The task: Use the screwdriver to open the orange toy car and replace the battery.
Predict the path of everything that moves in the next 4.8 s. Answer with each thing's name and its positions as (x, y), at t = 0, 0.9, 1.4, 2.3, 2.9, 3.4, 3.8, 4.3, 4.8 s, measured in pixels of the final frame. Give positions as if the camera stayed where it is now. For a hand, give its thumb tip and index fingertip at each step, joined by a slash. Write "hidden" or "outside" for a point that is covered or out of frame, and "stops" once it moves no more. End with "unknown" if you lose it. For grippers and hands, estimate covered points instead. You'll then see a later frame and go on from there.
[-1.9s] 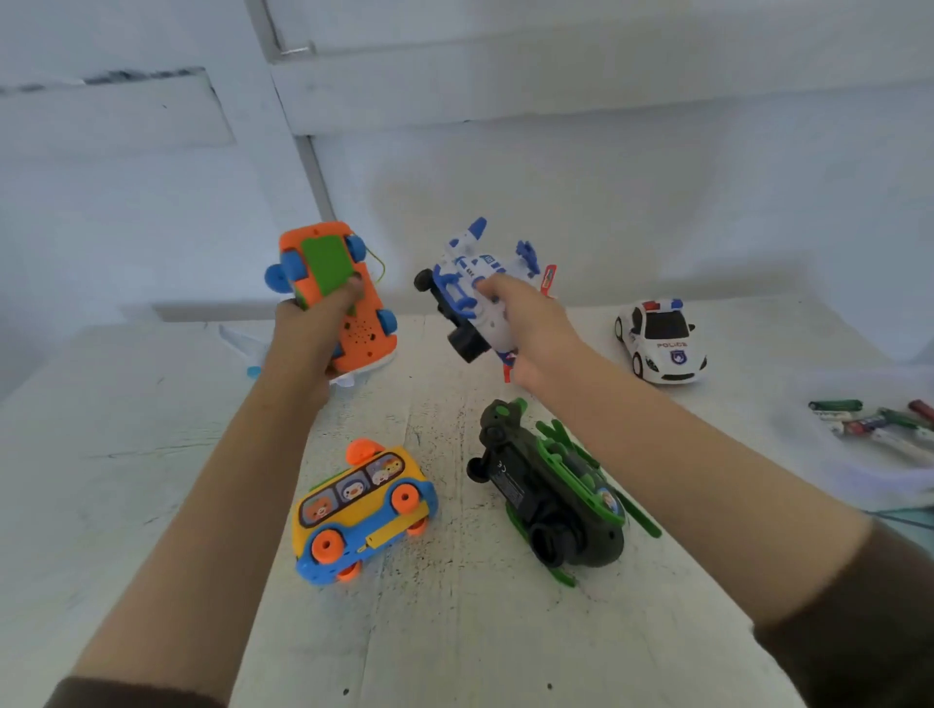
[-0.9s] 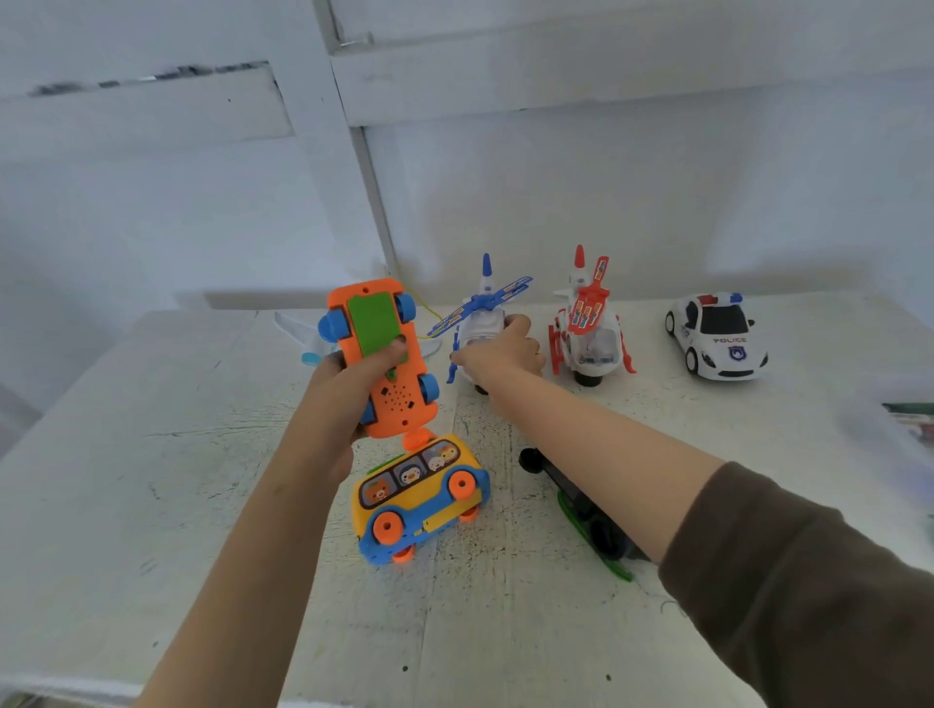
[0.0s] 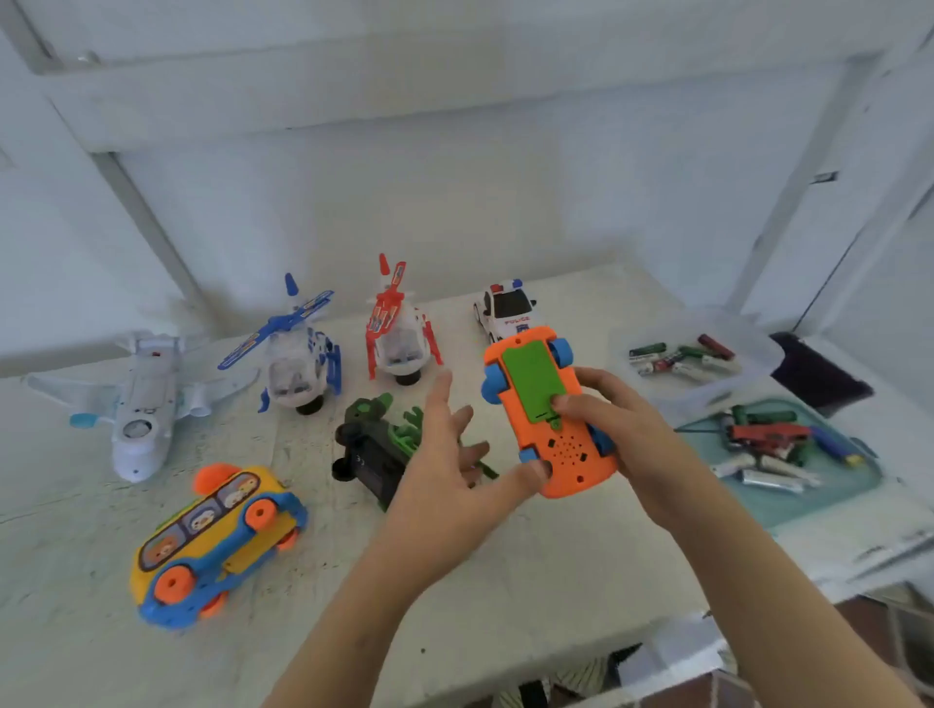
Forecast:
orange toy car: (549, 412) (651, 456) (652, 443) (656, 442) (653, 443) (659, 445) (645, 442) (645, 439) (628, 435)
red-handled screwdriver: (747, 432) (787, 432) (848, 405) (912, 398) (909, 406) (914, 418) (893, 413) (918, 416) (846, 400)
green battery cover: (534, 378) (640, 428) (644, 416) (646, 416) (644, 416) (649, 418) (634, 416) (633, 412) (615, 410)
left hand: (566, 465)/(457, 358) (696, 509)/(592, 427) (689, 502)/(610, 424) (703, 501)/(610, 424) (701, 500)/(610, 421) (710, 501)/(613, 423) (699, 489)/(595, 422) (678, 484)/(597, 395) (671, 482)/(594, 404)
right hand: (551, 401)/(548, 376) (778, 417)/(765, 399) (789, 404)/(809, 391) (752, 374)/(762, 335) (753, 382)/(758, 340) (752, 358)/(734, 326) (752, 358)/(726, 336) (739, 366)/(743, 331) (742, 349)/(729, 335)

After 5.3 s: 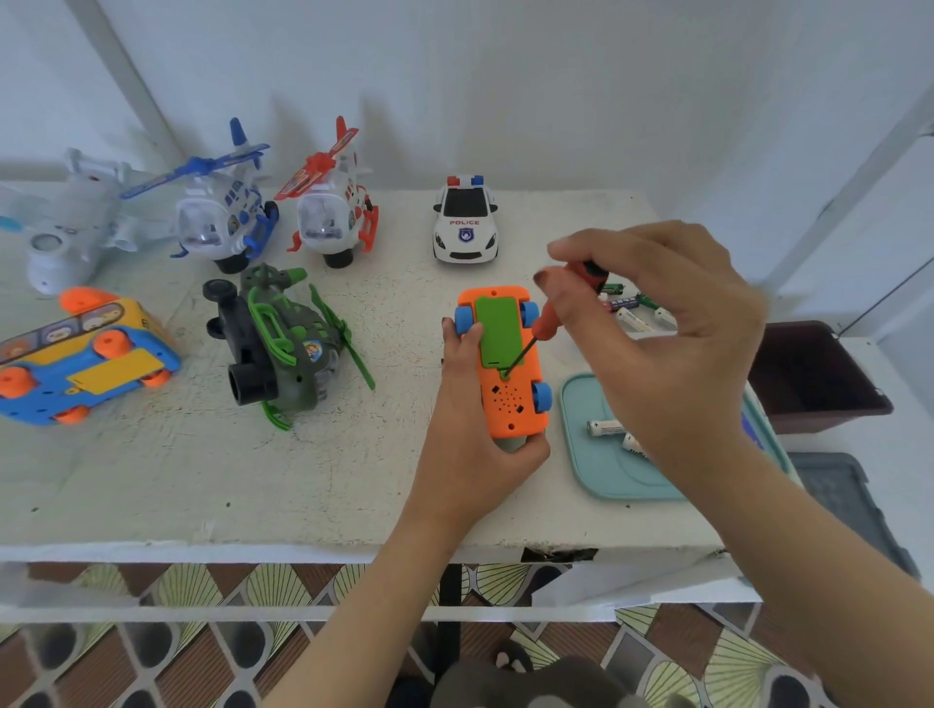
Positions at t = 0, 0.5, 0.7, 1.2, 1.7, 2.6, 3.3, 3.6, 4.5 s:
orange toy car: (504, 362) (503, 362) (504, 362) (505, 363) (502, 362) (502, 362) (499, 362) (495, 362) (476, 377)
red-handled screwdriver: (547, 321) (541, 320) (543, 314) (534, 315) (542, 311) (539, 313) (547, 331) (557, 320) (572, 310)
green battery cover: (499, 331) (499, 330) (500, 330) (500, 331) (498, 331) (498, 331) (492, 332) (484, 332) (454, 357)
left hand: (543, 426)/(480, 319) (538, 427)/(482, 320) (537, 428)/(472, 323) (534, 428)/(474, 323) (535, 428)/(474, 323) (534, 429)/(472, 323) (532, 422)/(462, 322) (502, 418)/(434, 335) (458, 404)/(447, 324)
right hand: (554, 262)/(558, 245) (540, 258)/(536, 221) (569, 255)/(537, 225) (550, 269)/(517, 225) (585, 250)/(534, 223) (542, 250)/(540, 198) (565, 284)/(539, 243) (594, 260)/(562, 227) (628, 250)/(597, 243)

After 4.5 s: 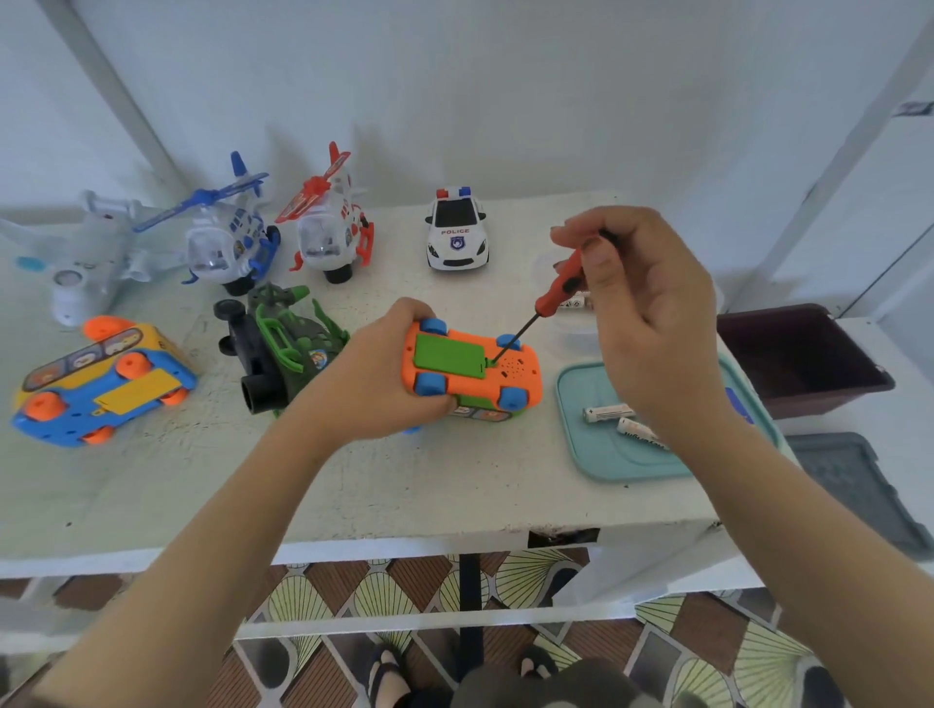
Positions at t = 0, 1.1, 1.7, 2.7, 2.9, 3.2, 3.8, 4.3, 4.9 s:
red-handled screwdriver: (550, 299) (523, 274) (536, 276) (526, 276) stops
right hand: (596, 240)/(568, 236) (523, 193)/(511, 199) (574, 201)/(540, 202) (540, 186)/(528, 167) (556, 191)/(531, 176) (529, 189)/(524, 185) (534, 169)/(517, 191) (557, 191)/(520, 188) (540, 184)/(513, 177)

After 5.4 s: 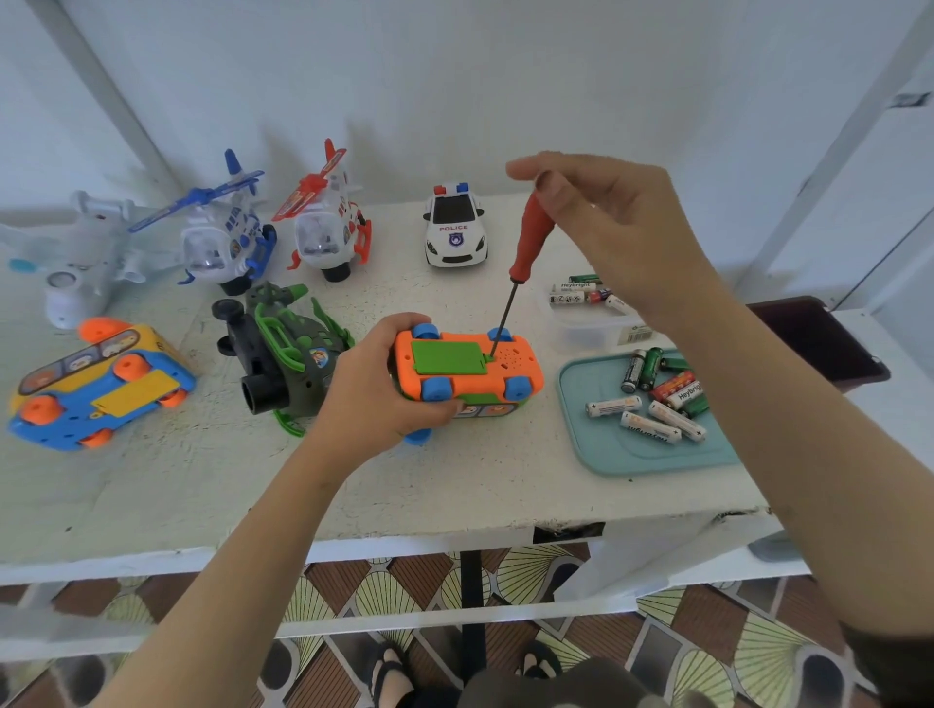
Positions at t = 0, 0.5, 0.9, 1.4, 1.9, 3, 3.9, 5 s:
orange toy car: (467, 369) (466, 369) (468, 368) (467, 368) (467, 369) (484, 351) (451, 341) (455, 337)
red-handled screwdriver: (521, 269) (526, 267) (529, 266) (531, 270) (605, 303) (533, 343) (524, 398) (509, 398)
green battery cover: (448, 356) (449, 356) (449, 356) (448, 356) (448, 355) (510, 331) (474, 326) (477, 321)
left hand: (454, 401)/(432, 324) (462, 405)/(432, 323) (459, 403)/(431, 322) (462, 405)/(433, 324) (454, 402)/(437, 332) (489, 437)/(477, 339) (447, 380)/(434, 312) (456, 373)/(445, 309)
right hand: (544, 175)/(511, 178) (543, 187)/(517, 174) (560, 193)/(525, 172) (552, 212)/(531, 178) (632, 255)/(627, 296) (526, 367)/(524, 385) (534, 388)/(515, 423) (512, 390)/(496, 437)

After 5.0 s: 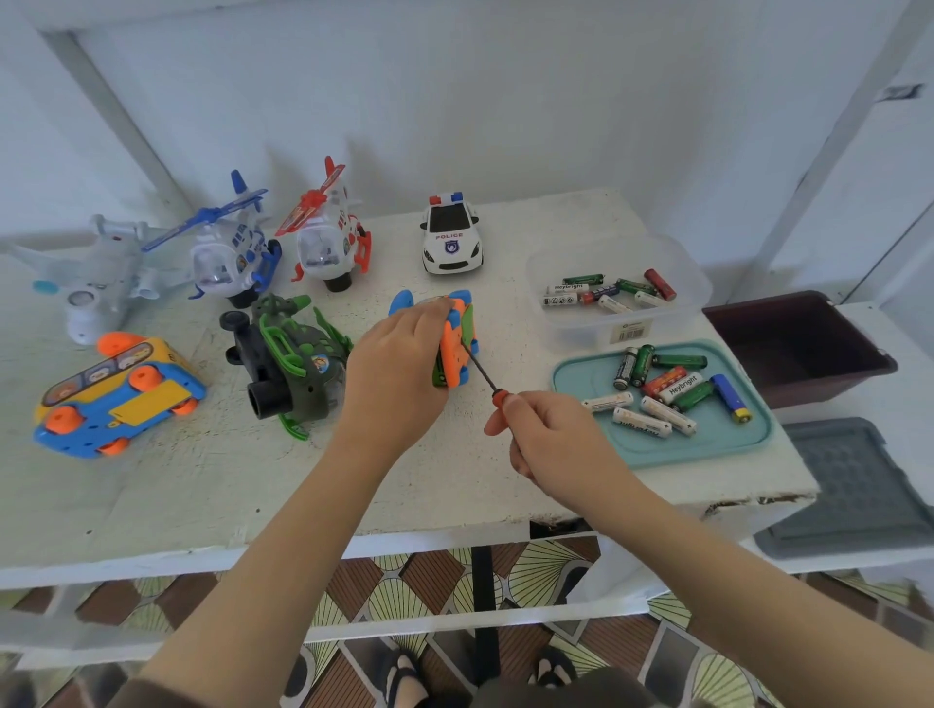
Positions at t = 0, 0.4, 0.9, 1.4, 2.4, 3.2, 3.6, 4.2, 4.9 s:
orange toy car: (450, 340) (447, 341) (450, 344) (446, 343) (458, 322) (455, 311) (431, 286) (491, 273) (539, 220)
red-handled screwdriver: (499, 396) (488, 399) (483, 401) (481, 403) (503, 393) (513, 402) (516, 393) (603, 233) (635, 232)
green battery cover: (470, 324) hidden hidden hidden hidden (487, 366) stops
green AA battery: hidden hidden hidden hidden hidden hidden hidden (524, 268) (556, 226)
white AA battery: hidden hidden hidden hidden hidden hidden hidden (517, 251) (555, 206)
left hand: (451, 375)/(438, 313) (452, 362)/(441, 314) (458, 364)/(441, 319) (448, 367)/(443, 325) (436, 364)/(480, 347) (423, 350)/(466, 335) (417, 317)/(407, 258) (485, 323)/(437, 226) (519, 264)/(504, 194)
right hand: (503, 389)/(488, 434) (492, 395)/(477, 434) (488, 400)/(472, 441) (484, 402)/(467, 438) (504, 393)/(501, 417) (515, 404)/(513, 422) (517, 393)/(515, 418) (598, 231)/(582, 263) (646, 233)/(632, 272)

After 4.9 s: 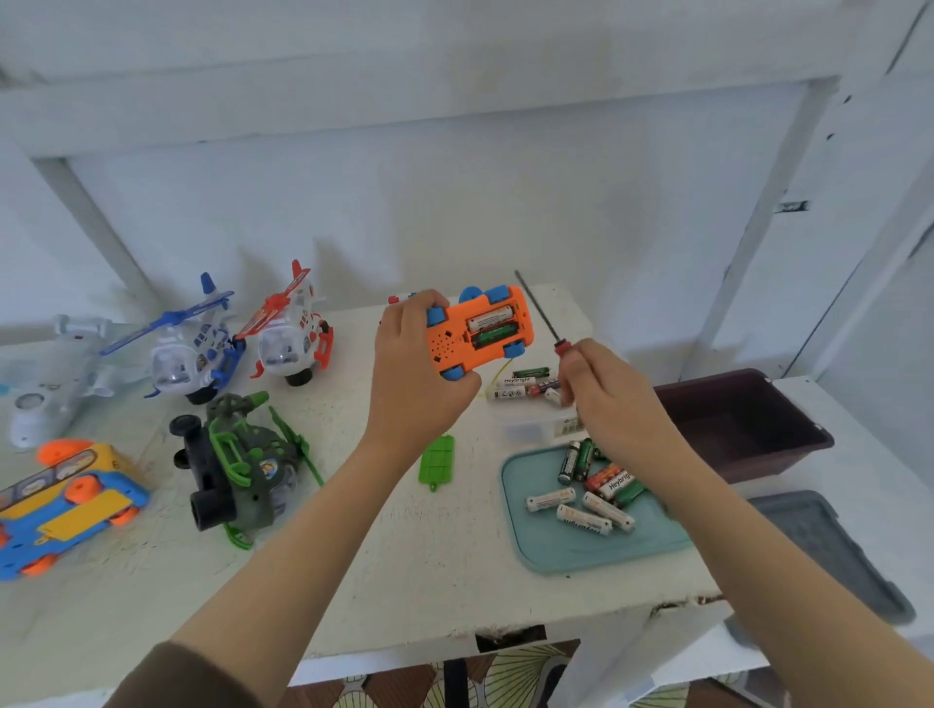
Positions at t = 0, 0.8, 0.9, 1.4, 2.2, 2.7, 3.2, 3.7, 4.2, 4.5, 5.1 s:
orange toy car: (477, 331) (488, 320) (496, 319) (516, 315) (510, 317) (511, 320) (507, 330) (514, 332) (510, 329) (513, 331) (528, 334)
red-handled screwdriver: (560, 345) (584, 372) (582, 375) (579, 367) (561, 379) (593, 363) (602, 370) (605, 363) (599, 358) (599, 366) (587, 380)
green AA battery: (495, 334) (503, 326) (511, 325) (531, 320) (521, 323) (527, 325) (526, 339) (535, 411) stops
white AA battery: (490, 320) (503, 312) (511, 311) (530, 306) (521, 311) (526, 312) (520, 324) (526, 327) (525, 320) (528, 324) (543, 326)
left hand: (461, 370)/(444, 311) (472, 353)/(464, 296) (478, 351)/(472, 295) (500, 349)/(489, 292) (490, 353)/(484, 299) (493, 357)/(483, 301) (482, 361)/(483, 308) (488, 365)/(495, 310) (491, 361)/(487, 305) (491, 364)/(488, 306) (509, 368)/(498, 310)
right hand: (569, 347)/(561, 379) (589, 363)/(583, 397) (588, 367)/(581, 398) (592, 356)/(580, 387) (567, 376)/(555, 412) (598, 354)/(597, 393) (615, 374)/(617, 407) (611, 355)/(612, 391) (603, 346)/(599, 386) (607, 365)/(601, 399) (588, 371)/(585, 408)

